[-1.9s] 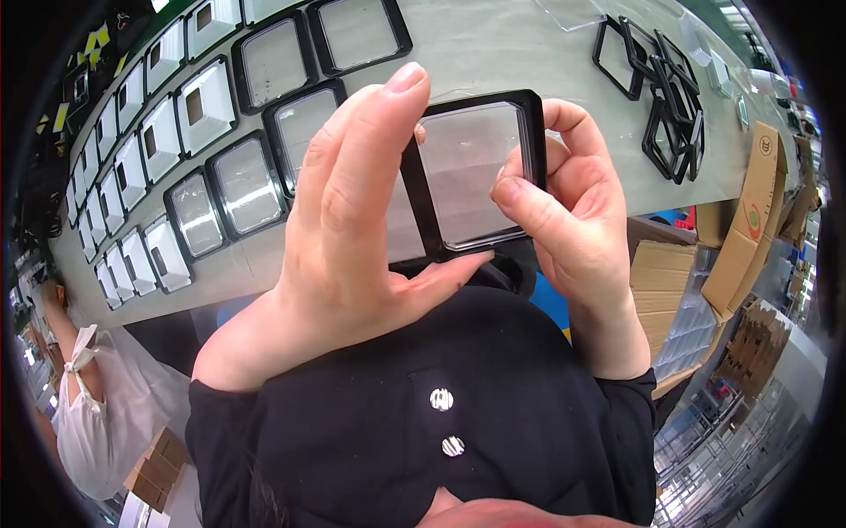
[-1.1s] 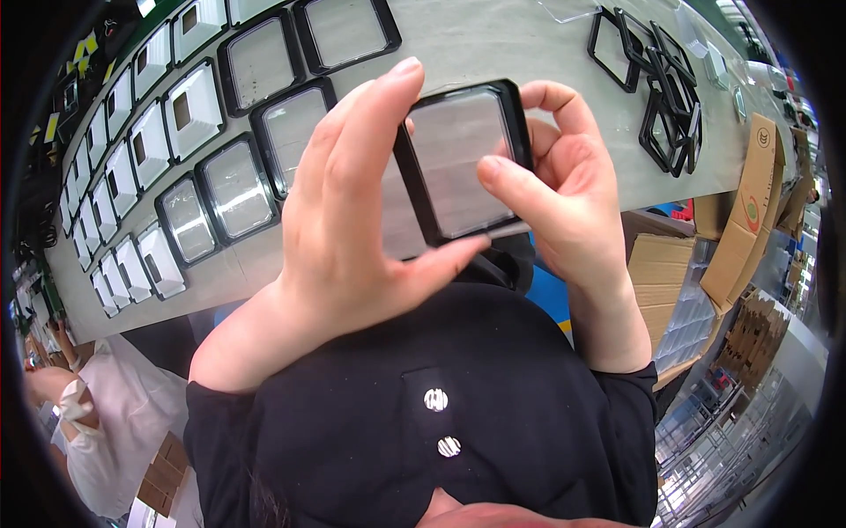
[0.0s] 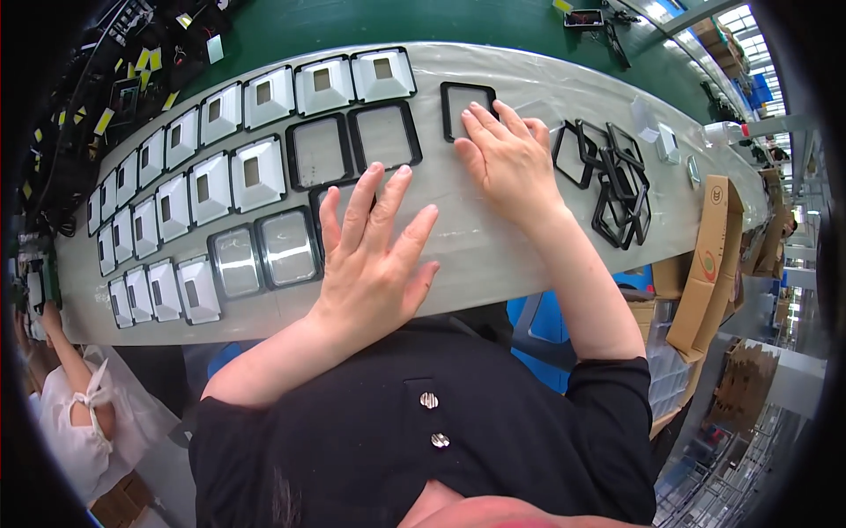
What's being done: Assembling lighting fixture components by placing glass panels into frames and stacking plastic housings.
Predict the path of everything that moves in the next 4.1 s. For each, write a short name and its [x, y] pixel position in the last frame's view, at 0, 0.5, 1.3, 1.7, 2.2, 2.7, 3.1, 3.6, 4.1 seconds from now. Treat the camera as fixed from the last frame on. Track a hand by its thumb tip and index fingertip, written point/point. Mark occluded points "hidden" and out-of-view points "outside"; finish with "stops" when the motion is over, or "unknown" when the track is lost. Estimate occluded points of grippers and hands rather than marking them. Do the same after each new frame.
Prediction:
black frame with glass panel: [469, 112] [445, 63] stops
black rectangular frame: hidden hidden [497, 217] [476, 223] [476, 223] [482, 224] [491, 242] [483, 243] [468, 233]
clear glass panel: [536, 122] [536, 122] [536, 122] [533, 140] [519, 195] [481, 223] [489, 242] [482, 243] [466, 233]
left hand: [419, 265]/[430, 211] [407, 253]/[418, 216] [452, 284]/[484, 218] [452, 263]/[473, 182] [455, 258]/[480, 172] [460, 255]/[489, 163] [466, 285]/[484, 161] [462, 288]/[474, 165] [457, 267]/[469, 173]
right hand: [463, 142]/[471, 113] [528, 100]/[559, 75] [490, 177]/[479, 159] [527, 138]/[536, 119] [536, 220]/[531, 201] [504, 227]/[528, 179] [499, 242]/[503, 183] [487, 237]/[497, 175] [464, 274]/[477, 232]

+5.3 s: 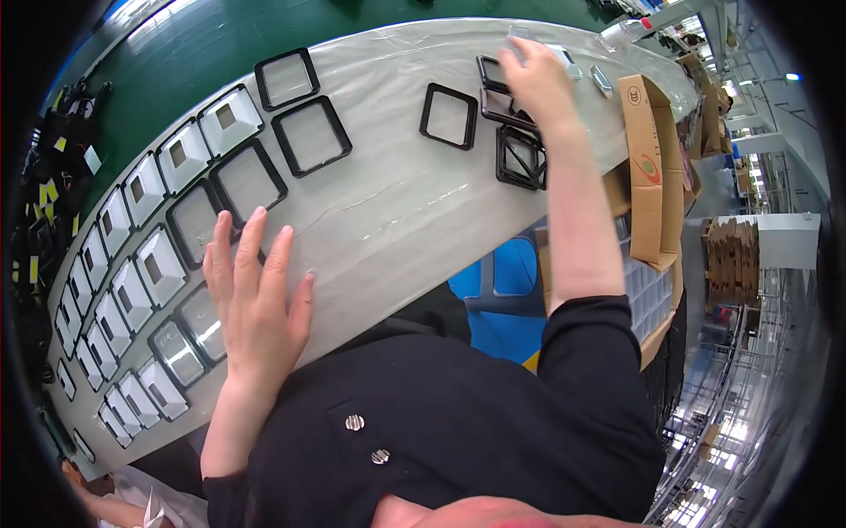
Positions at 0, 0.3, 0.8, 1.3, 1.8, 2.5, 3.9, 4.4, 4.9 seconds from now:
black rectangular frame: [448, 116] [448, 116] [431, 179] [407, 227] [380, 249] [379, 257] [316, 241] [306, 244] [306, 244]
clear glass panel: [521, 42] [568, 64] [571, 106] [411, 226] [379, 251] [377, 258] [316, 241] [305, 243] [305, 243]
left hand: [293, 282]/[285, 232] [378, 253]/[401, 201] [413, 229]/[410, 214] [395, 260]/[379, 164] [375, 297]/[334, 193] [380, 306]/[331, 200] [315, 281]/[293, 240] [283, 302]/[274, 252] [272, 293]/[273, 255]
right hand: [503, 50]/[513, 37] [559, 81]/[566, 80] [559, 104]/[567, 90] [446, 218]/[431, 222] [389, 229]/[381, 174] [382, 241]/[379, 176] [417, 181]/[413, 144] [510, 46]/[538, 27] [512, 54]/[528, 35]

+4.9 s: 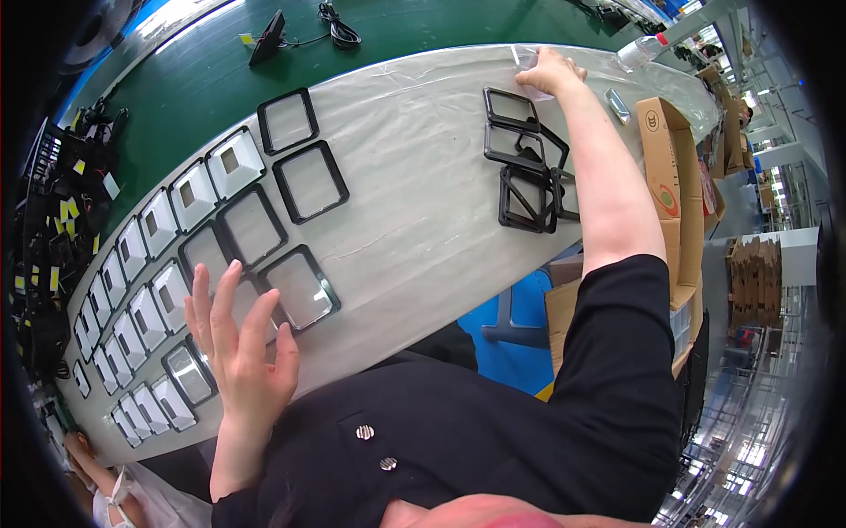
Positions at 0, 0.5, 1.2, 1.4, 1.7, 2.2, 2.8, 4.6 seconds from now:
black rectangular frame: [510, 107] [510, 107] [502, 105] [501, 106] [467, 135] [296, 308] [267, 338] [410, 315]
clear glass panel: [526, 57] [539, 52] [493, 114] [490, 109] [449, 94] [333, 266] [300, 335] [408, 320]
left hand: [271, 332]/[270, 300] [275, 339]/[276, 310] [301, 351]/[306, 330] [298, 352]/[306, 332] [308, 344]/[287, 298] [339, 329]/[258, 267] [326, 350]/[210, 287] [426, 336]/[402, 251]
right hand: [521, 80]/[537, 59] [528, 67]/[537, 39] [491, 99]/[487, 107] [491, 98]/[489, 109] [476, 72]/[445, 94] [373, 222]/[320, 217] [347, 308]/[347, 270] [430, 346]/[434, 285]

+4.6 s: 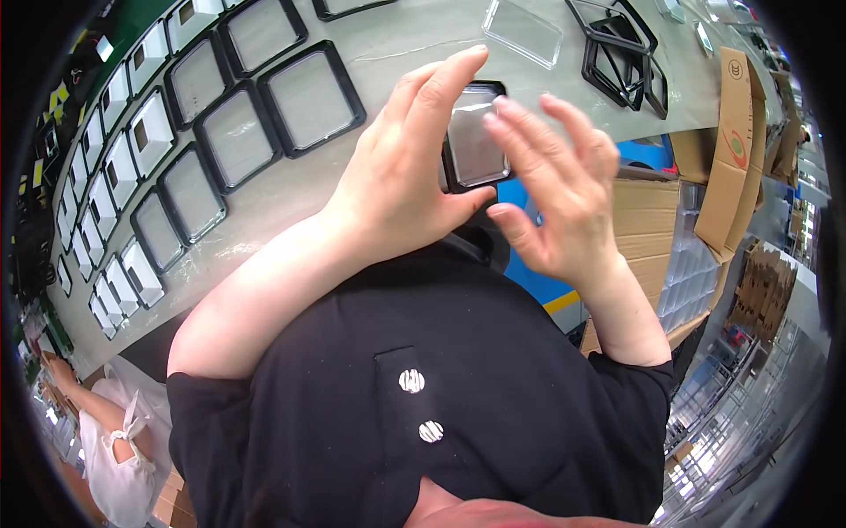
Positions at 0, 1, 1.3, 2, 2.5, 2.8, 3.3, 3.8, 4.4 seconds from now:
black rectangular frame: [473, 136] outside outside outside stops
clear glass panel: [473, 136] outside outside outside stops
black rectangular frame: [614, 18] [614, 18] [601, 21] [473, 80] [423, 83] [434, 79] [423, 83] [441, 113] [442, 121]
clear glass panel: [524, 32] [524, 32] [524, 32] [527, 36] [530, 39] [436, 64] [424, 83] [442, 114] [443, 122]
left hand: [476, 185]/[478, 47] outside outside [452, 152]/outside [430, 151]/[395, 8] [442, 141]/outside [443, 150]/outside [441, 195]/outside [445, 207]/outside
right hand: [484, 194]/[505, 112] [653, 73]/[661, 49] [592, 47]/[597, 20] [544, 20]/[507, 8] [526, 52]/[534, 10] [466, 75]/[481, 7] [466, 55]/[463, 25] [441, 84]/outside [443, 74]/outside

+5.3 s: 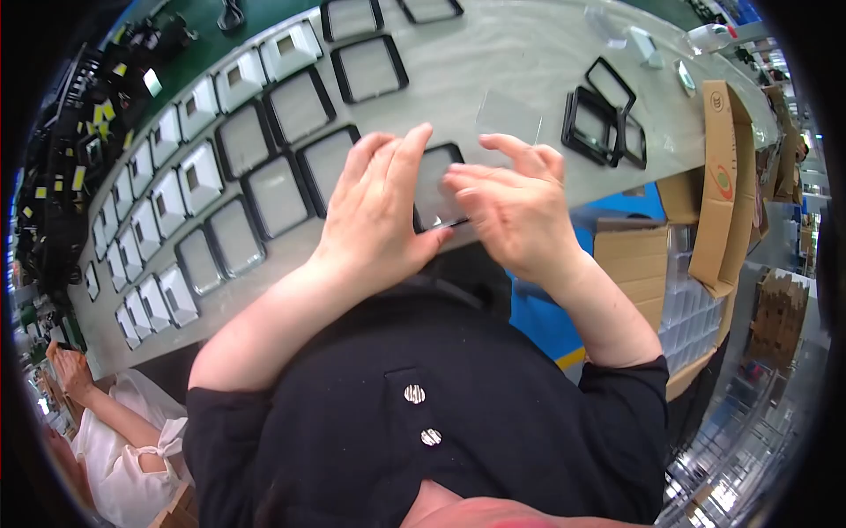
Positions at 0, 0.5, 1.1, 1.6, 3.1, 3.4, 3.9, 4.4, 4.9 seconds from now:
black rectangular frame: [438, 187] [463, 54] stops
clear glass panel: [438, 187] [463, 54] stops
black rectangular frame: [609, 83] [609, 83] [602, 85] [595, 58] [408, 198] [408, 202] [436, 189] [448, 179] [445, 170]
clear glass panel: [510, 119] [509, 137] [615, 90] [613, 47] [398, 205] [399, 208] [435, 191] [447, 179] [445, 171]
left hand: [432, 218]/[426, 121] [460, 79]/[447, 7] [455, 111]/[471, 42] [461, 141]/[479, 54] [443, 266]/[287, 91] [443, 267]/[290, 96] [456, 239]/[400, 115] [454, 210]/[431, 109] [442, 210]/[432, 155]
right hand: [464, 198]/[467, 176] [511, 159]/[515, 124] [618, 73]/[617, 72] [608, 39]/[609, 35] [433, 211]/[425, 121] [433, 209]/[435, 117] [433, 190]/[459, 110] [448, 236]/[462, 182] [477, 207]/[488, 164]

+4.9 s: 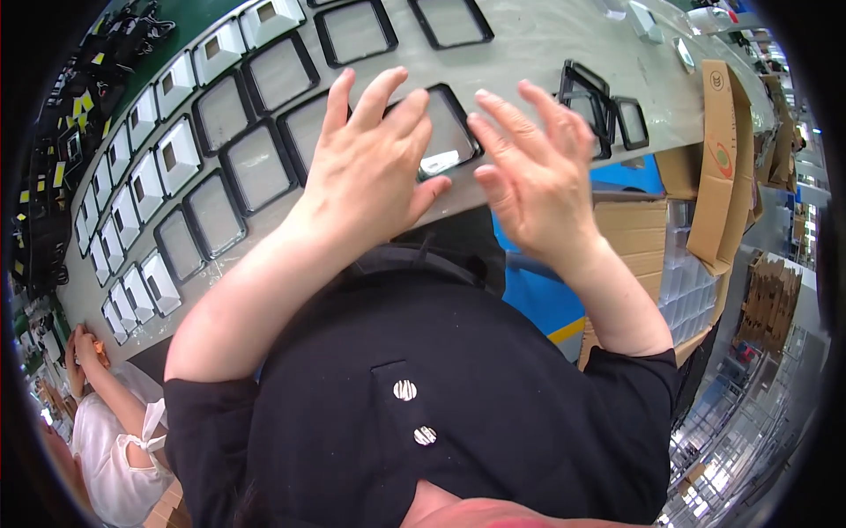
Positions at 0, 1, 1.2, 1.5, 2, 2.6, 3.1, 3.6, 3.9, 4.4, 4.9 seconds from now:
black rectangular frame: [438, 131] [436, 124] [432, 116] [431, 112] [426, 120] [406, 110] [393, 88] stops
clear glass panel: [438, 131] [436, 124] [432, 116] [431, 112] [426, 120] [406, 110] [393, 88] stops
black rectangular frame: hidden hidden hidden hidden hidden [589, 102] [589, 102] [591, 105] [587, 93] [523, 118] [411, 182]
clear glass panel: hidden hidden hidden hidden hidden hidden hidden [657, 90] [642, 107] [543, 94] [428, 166]
left hand: [435, 174]/[423, 115] [435, 193]/[410, 120] [429, 185]/[406, 96] [418, 182]/[392, 83] [414, 188]/[411, 114] [406, 189]/[414, 122] [424, 161]/[455, 94] [571, 130]/[575, 90] [565, 105]/[551, 79] [471, 151]/[484, 99] [428, 250]/[336, 83]
right hand: [473, 168]/[484, 124] [457, 195]/[459, 151] [455, 193]/[458, 149] [437, 200]/[431, 153] [433, 193]/[425, 149] [590, 55]/[594, 22] [599, 3]/outside [667, 81]/[650, 85] [665, 109]/[645, 109] [575, 108]/[570, 105] [469, 192]/[492, 127]

